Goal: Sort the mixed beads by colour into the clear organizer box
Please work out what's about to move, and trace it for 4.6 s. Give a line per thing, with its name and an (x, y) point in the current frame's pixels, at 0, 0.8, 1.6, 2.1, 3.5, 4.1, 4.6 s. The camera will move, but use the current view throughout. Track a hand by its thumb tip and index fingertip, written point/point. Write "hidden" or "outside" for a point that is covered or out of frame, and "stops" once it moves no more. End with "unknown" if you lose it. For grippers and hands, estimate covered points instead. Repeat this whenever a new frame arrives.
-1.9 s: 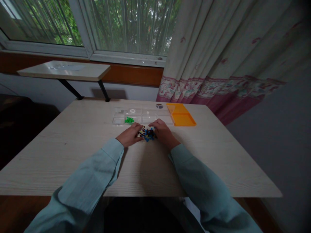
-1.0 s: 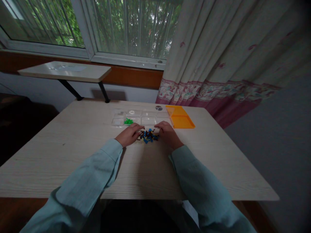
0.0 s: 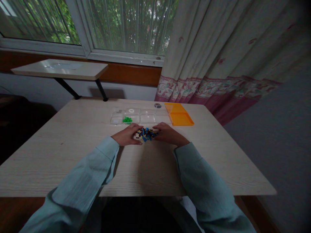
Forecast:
left hand: (141, 144)/(145, 128) (146, 145)/(147, 129) (142, 140)/(146, 128) (137, 140)/(144, 129) (147, 142)/(146, 134) (146, 140)/(146, 138) (146, 132)/(145, 133)
right hand: (154, 139)/(152, 130) (154, 137)/(150, 133) (157, 136)/(153, 135) (154, 138)/(151, 137) (155, 119)/(156, 119) stops

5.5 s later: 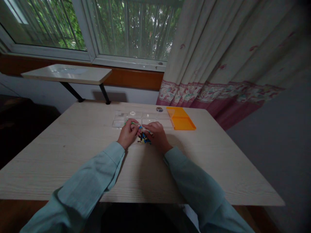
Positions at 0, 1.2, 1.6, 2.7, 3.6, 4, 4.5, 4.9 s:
light blue bead: (141, 127) (153, 125) stops
light blue bead: hidden hidden hidden hidden (140, 127) (142, 128) (154, 123) (155, 126)
left hand: (141, 126)/(137, 124) (148, 143)/(149, 139) (147, 141)/(150, 139) (148, 141)/(148, 139) (140, 125)/(139, 120) (141, 126)/(142, 122) (141, 127)/(143, 126) (142, 132)/(144, 132)
right hand: (144, 131)/(142, 126) (157, 122)/(157, 122) (157, 122)/(156, 122) (157, 121)/(155, 121) (144, 130)/(141, 127) (144, 128)/(143, 129) (156, 122)/(157, 123) (157, 122)/(157, 123)

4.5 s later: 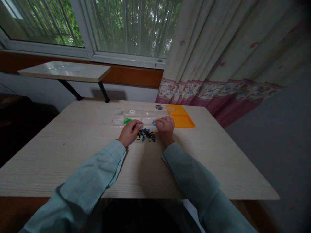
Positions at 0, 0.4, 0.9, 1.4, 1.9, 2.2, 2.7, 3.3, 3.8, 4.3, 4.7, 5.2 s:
left hand: (140, 125)/(142, 124) (142, 130)/(144, 130) (144, 141)/(142, 137) (144, 140)/(143, 137) (145, 139)/(144, 137) (144, 139)/(145, 136) (146, 140)/(146, 137) (145, 140)/(144, 136) (144, 138)/(143, 135) (145, 140)/(145, 136) (146, 139)/(145, 136) (146, 136)/(145, 135)

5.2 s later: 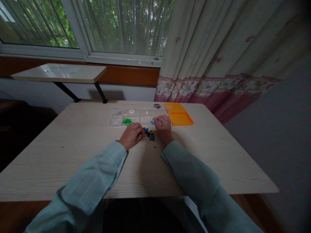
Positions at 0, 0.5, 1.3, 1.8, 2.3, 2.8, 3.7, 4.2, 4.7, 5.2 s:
light blue bead: hidden (141, 125) (154, 123) hidden hidden hidden hidden hidden hidden hidden
light blue bead: (155, 147) (155, 147) (155, 147) (155, 147) (145, 134) (136, 121) (141, 124) (154, 118) hidden hidden
left hand: (145, 136)/(144, 134) (141, 125)/(141, 127) (150, 138)/(151, 134) (156, 149)/(156, 146) (152, 140)/(152, 140) (135, 120)/(136, 124) (140, 123)/(139, 128) (136, 120)/(139, 123) (136, 121)/(140, 123) (141, 130)/(141, 129)
right hand: (155, 119)/(154, 120) (145, 126)/(142, 124) (156, 117)/(156, 118) (155, 118)/(154, 118) (156, 118)/(154, 118) (146, 124)/(143, 123) (142, 127)/(141, 126) (157, 117)/(157, 117) stops

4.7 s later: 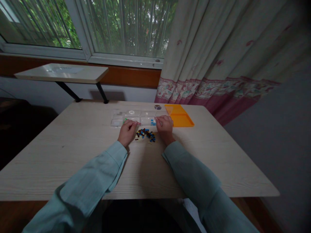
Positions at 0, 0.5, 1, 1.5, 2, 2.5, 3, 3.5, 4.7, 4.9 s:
left hand: (137, 122)/(140, 124) (141, 131)/(141, 130) (139, 132)/(141, 132) (143, 134)/(141, 133) (141, 135)/(142, 133) (143, 135)/(142, 133) (142, 134)/(142, 133) (142, 136)/(142, 133) (139, 125)/(137, 128) (139, 125)/(139, 128)
right hand: (157, 119)/(155, 119) (158, 119)/(156, 119) (158, 118)/(156, 119) (158, 119)/(155, 119) (158, 119)/(155, 119) (157, 119)/(155, 119) (157, 119)/(155, 119) (157, 119)/(155, 119) (151, 122)/(149, 122) (143, 127)/(141, 124)

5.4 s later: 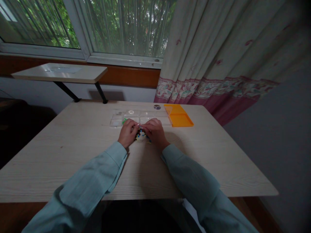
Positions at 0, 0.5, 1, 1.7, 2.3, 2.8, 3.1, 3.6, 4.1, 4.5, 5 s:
light blue bead: (139, 126) (154, 120) (151, 120) hidden hidden hidden hidden hidden hidden hidden hidden
light blue bead: hidden hidden hidden hidden (141, 134) (140, 128) (140, 126) (151, 121) (151, 121) (145, 122) (145, 122)
left hand: (139, 124)/(139, 128) (136, 124)/(137, 127) (137, 125)/(138, 128) (139, 135)/(139, 134) (141, 136)/(139, 135) (139, 125)/(138, 128) (140, 125)/(139, 129) (137, 122)/(138, 126) (136, 122)/(138, 125) (137, 125)/(138, 126) (144, 136)/(143, 134)
right hand: (142, 128)/(141, 127) (155, 120)/(154, 120) (154, 121)/(152, 120) (157, 119)/(155, 118) (156, 119)/(154, 119) (141, 130)/(139, 127) (141, 129)/(140, 128) (153, 121)/(151, 122) (153, 121)/(152, 121) (155, 120)/(153, 119) (156, 119)/(154, 119)

